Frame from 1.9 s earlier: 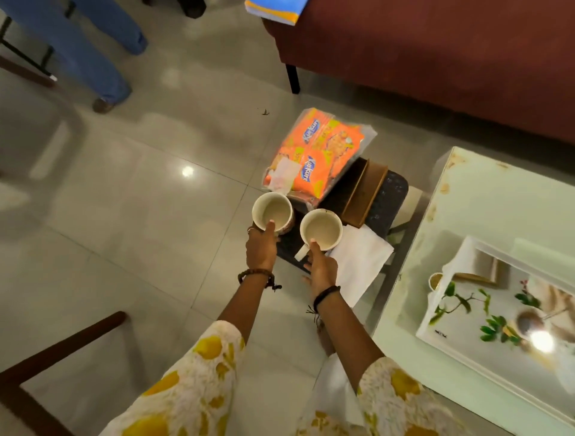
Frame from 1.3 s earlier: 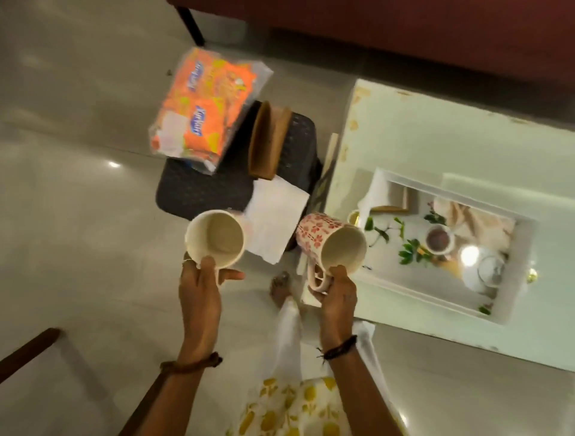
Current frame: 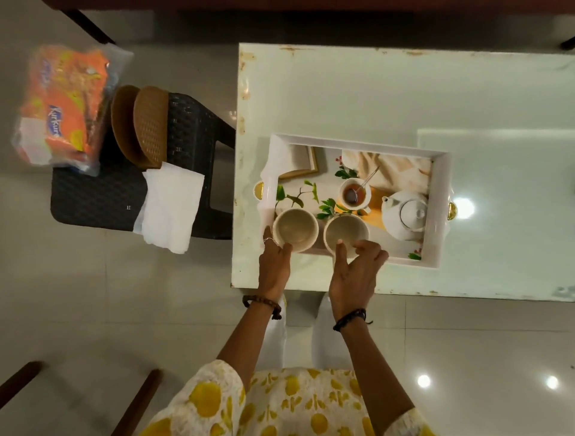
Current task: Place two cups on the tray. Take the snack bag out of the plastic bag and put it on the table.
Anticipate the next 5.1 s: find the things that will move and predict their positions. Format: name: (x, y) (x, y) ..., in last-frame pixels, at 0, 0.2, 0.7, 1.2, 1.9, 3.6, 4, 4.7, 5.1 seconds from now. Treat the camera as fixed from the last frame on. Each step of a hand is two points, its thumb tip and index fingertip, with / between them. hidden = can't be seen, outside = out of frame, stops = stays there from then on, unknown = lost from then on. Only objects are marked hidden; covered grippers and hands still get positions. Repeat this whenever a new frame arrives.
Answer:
clear zip bag with blue seal: (70, 106) (70, 106) (70, 106) (46, 101) (263, 79) (425, 168) (402, 160) (291, 108) (332, 135)
orange Kurkure snack packet: (72, 74) (72, 74) (72, 74) (30, 68) (224, 10) hidden (472, 107) (468, 143) (445, 142)
orange Kurkure snack packet: (56, 126) (56, 126) (56, 126) (30, 127) (261, 128) (373, 200) (348, 200) (271, 175) (299, 189)
orange Kurkure snack packet: hidden hidden hidden hidden hidden hidden (332, 126) (247, 99) (286, 117)
left hand: (292, 242)/(279, 229) (272, 224)/(247, 207) (39, 161)/(31, 166) (7, 144)/(10, 147) (216, 124)/(253, 115) (361, 181)/(350, 163) (342, 189)/(335, 171) (240, 166)/(258, 158) (269, 177)/(289, 172)
right hand: (341, 241)/(355, 246) (281, 202)/(284, 203) (61, 146)/(68, 164) (27, 136)/(49, 124) (312, 92)/(265, 105) unknown

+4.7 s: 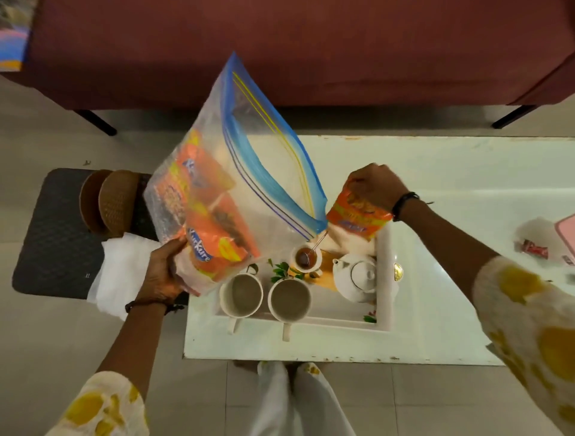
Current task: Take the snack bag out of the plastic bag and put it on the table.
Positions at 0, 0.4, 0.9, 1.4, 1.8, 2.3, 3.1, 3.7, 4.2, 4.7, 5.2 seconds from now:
clear zip bag with blue seal: (234, 184) (271, 205) (315, 210) (305, 198) (290, 201) (316, 213) (308, 209) (269, 164) (312, 190) (302, 192) (291, 193)
orange Kurkure snack packet: (214, 243) (239, 255) (289, 233) (355, 204) (423, 236) (409, 242) stops
orange Kurkure snack packet: hidden hidden hidden (275, 244) (262, 238) (284, 243) (393, 240) (401, 289) (380, 282) (341, 329) (335, 317)
orange Kurkure snack packet: (191, 180) (228, 191) (272, 180) (267, 177) (258, 176) (292, 183) (289, 183) (242, 154) (285, 174) (274, 178) (261, 180)
left hand: (184, 235)/(202, 228) (215, 244)/(227, 240) (249, 230)/(260, 222) (246, 214)/(259, 210) (228, 209)/(246, 205) (254, 209)/(270, 210) (252, 212)/(265, 208) (222, 196)/(239, 193) (250, 207)/(267, 204) (241, 212)/(258, 205) (233, 214)/(249, 210)
right hand: (350, 181)/(344, 188) (336, 187)/(332, 178) unknown

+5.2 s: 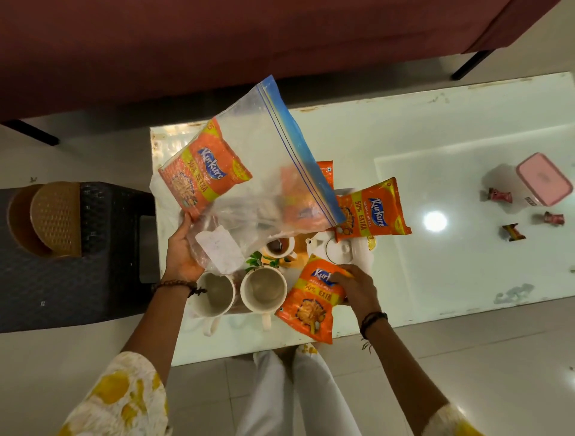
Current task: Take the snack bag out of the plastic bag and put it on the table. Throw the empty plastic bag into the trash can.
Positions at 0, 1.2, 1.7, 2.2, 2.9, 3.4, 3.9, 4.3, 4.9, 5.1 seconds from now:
clear zip bag with blue seal: (247, 178) (261, 179) (277, 201) (308, 215) (238, 165) (263, 167) (292, 177) (298, 232) (334, 303) (346, 293)
orange Kurkure snack packet: (204, 169) (224, 165) (246, 174) (316, 181) (363, 275) (378, 274) stops
left hand: (188, 211)/(206, 203) (201, 203)/(223, 195) (220, 205)/(236, 200) (238, 197)/(252, 185) (194, 179)/(199, 159) (217, 177)/(223, 156) (246, 227)/(252, 203) (127, 235)/(203, 218) (226, 249)/(247, 285) (234, 266)/(246, 290)
right hand: (328, 275)/(332, 268) (308, 325)/(308, 338) (354, 185)/(345, 177) (352, 189)/(348, 182) (360, 278)/(367, 268) (371, 261)/(408, 236) (329, 220)/(319, 222) (351, 232)/(356, 216) (413, 255)/(427, 286) (438, 251)/(426, 256)

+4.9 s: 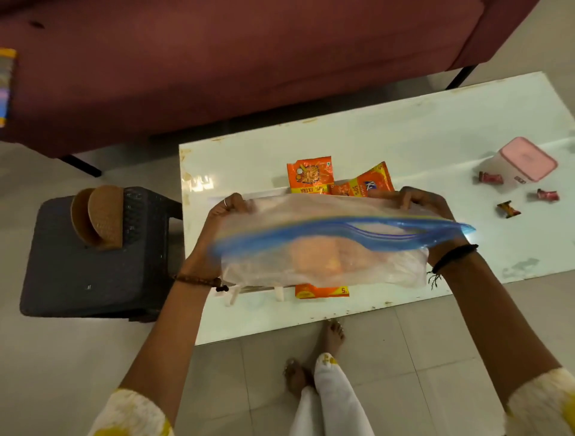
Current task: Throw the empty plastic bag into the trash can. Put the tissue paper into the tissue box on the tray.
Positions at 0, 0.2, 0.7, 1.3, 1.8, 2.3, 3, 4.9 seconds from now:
clear zip bag with blue seal: (328, 241) (337, 231) (408, 205) outside outside outside outside hidden
left hand: (241, 212)/(257, 224) (247, 220)/(255, 221) (385, 254)/(393, 193) (549, 189)/outside outside outside outside (189, 234)/(184, 225)
right hand: (392, 201)/(398, 209) (413, 196)/(400, 195) (426, 221)/(436, 201) outside outside outside outside (190, 218)/(181, 211)

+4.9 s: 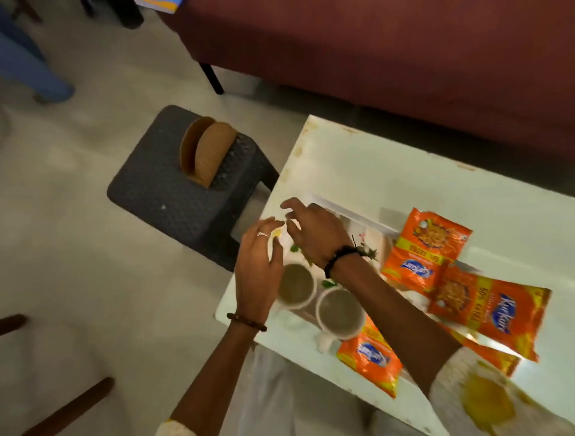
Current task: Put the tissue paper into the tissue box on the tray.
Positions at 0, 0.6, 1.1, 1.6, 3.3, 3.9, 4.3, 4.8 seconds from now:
brown woven tissue holder: (208, 151) (191, 142) (297, 203) (330, 228) (327, 237) stops
white tissue paper: hidden (219, 229) hidden hidden (241, 266) (265, 216) (307, 223) (326, 228)
left hand: (278, 235)/(278, 221) (178, 155)/(182, 154) (288, 188)/(298, 188) (317, 207)/(324, 203) (242, 265)/(243, 260) (247, 206)/(248, 202) (282, 201)/(297, 199) (310, 193)/(313, 187)
right hand: (288, 218)/(282, 202) (213, 129)/(215, 129) (330, 239)/(325, 230) (358, 242)/(357, 235) (248, 256)/(251, 253) (275, 162)/(276, 171) (307, 231)/(313, 205) (331, 243)/(342, 218)

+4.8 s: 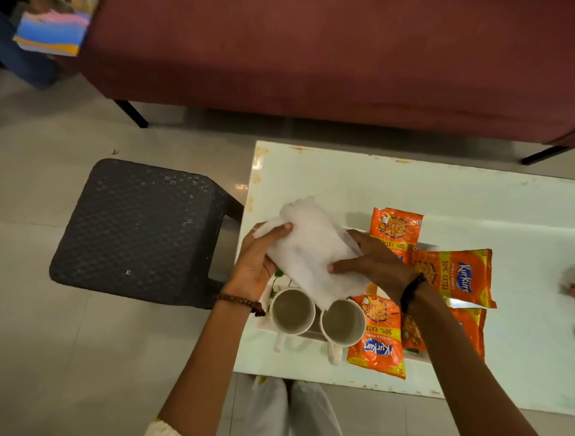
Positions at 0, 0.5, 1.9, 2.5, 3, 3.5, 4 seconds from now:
brown woven tissue holder: (308, 254) (308, 254) (308, 254) (319, 254) (317, 276) (311, 279) (311, 279)
white tissue paper: (313, 252) (313, 231) (316, 247) (321, 248) (317, 271) (311, 276) (311, 276)
left hand: (291, 224)/(290, 216) (279, 217)/(283, 213) (289, 240)/(288, 240) (289, 242)/(285, 242) (295, 277)/(303, 251) (272, 251)/(264, 231) (276, 245)/(261, 250)
right hand: (324, 266)/(324, 238) (337, 243)/(347, 201) (348, 250)/(348, 249) (359, 265)/(364, 243) (348, 282)/(338, 259) (392, 303)/(390, 282) (390, 309)/(381, 280)

